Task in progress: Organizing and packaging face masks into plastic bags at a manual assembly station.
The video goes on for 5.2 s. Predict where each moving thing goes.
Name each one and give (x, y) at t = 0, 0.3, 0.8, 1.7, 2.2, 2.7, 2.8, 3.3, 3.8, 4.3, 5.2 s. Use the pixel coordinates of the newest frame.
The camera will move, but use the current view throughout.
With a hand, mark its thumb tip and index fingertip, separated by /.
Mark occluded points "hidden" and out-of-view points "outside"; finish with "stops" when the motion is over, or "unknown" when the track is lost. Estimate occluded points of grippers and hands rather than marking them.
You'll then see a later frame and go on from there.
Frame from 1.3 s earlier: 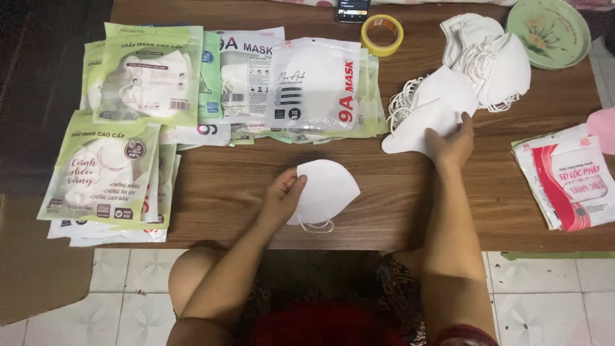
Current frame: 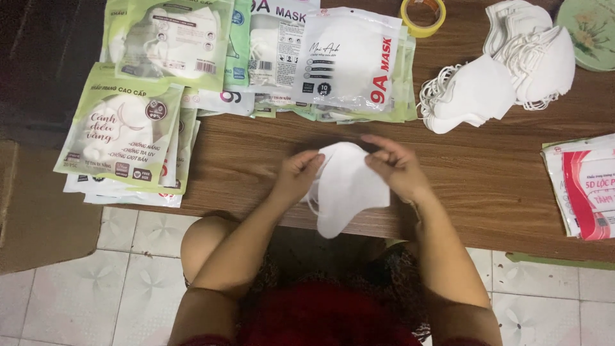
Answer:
small bunch of folded white masks: (325, 168) (319, 137) (337, 153) (335, 154) (334, 157) (338, 163) (339, 165) (340, 167) (343, 172) (341, 174) (334, 167)
white face mask: (350, 188) (361, 161) (347, 169) hidden hidden hidden hidden hidden hidden hidden hidden
stack of white face masks: (469, 93) (469, 93) (469, 93) (469, 93) (463, 91) (485, 117) (506, 132) (454, 155) stops
left hand: (320, 157)/(325, 156) (306, 150)/(311, 142) (316, 155)/(322, 150) (315, 154)/(322, 151) (313, 153)/(320, 150) (317, 157)/(323, 151) (317, 159)/(324, 152) (317, 159)/(324, 156) (321, 160)/(328, 158) stops
right hand: (369, 162)/(366, 142) (398, 160)/(382, 141) (374, 158)/(373, 151) (398, 132)/(399, 130) (465, 89)/(514, 100) (497, 116)/(521, 112) (520, 125)/(560, 113) (500, 120)/(507, 107) (445, 149)/(488, 143) (431, 157)/(444, 129) (397, 157)/(398, 150)

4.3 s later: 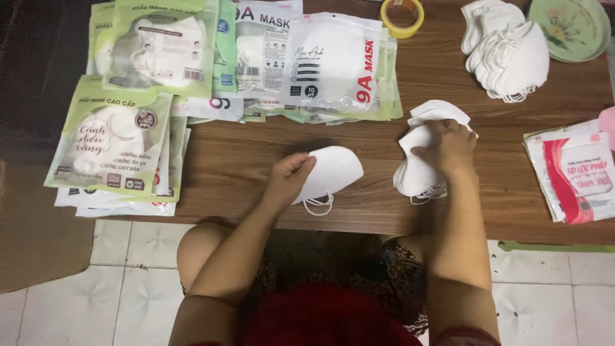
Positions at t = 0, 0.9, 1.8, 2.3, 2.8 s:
small bunch of folded white masks: (331, 172) (324, 165) (324, 159) (315, 160) (309, 148)
white face mask: hidden (365, 185) (328, 183) hidden hidden
white face mask: hidden (344, 165) (344, 165) (352, 169) (335, 175)
left hand: (311, 159)/(316, 157) (311, 157)/(316, 155) (315, 161)/(320, 158) (299, 151)/(305, 147) (296, 153)/(300, 146)
right hand: (417, 151)/(427, 124) (384, 152)/(384, 146) (343, 157)/(344, 155) (380, 160)/(391, 141) (376, 173)/(375, 164)

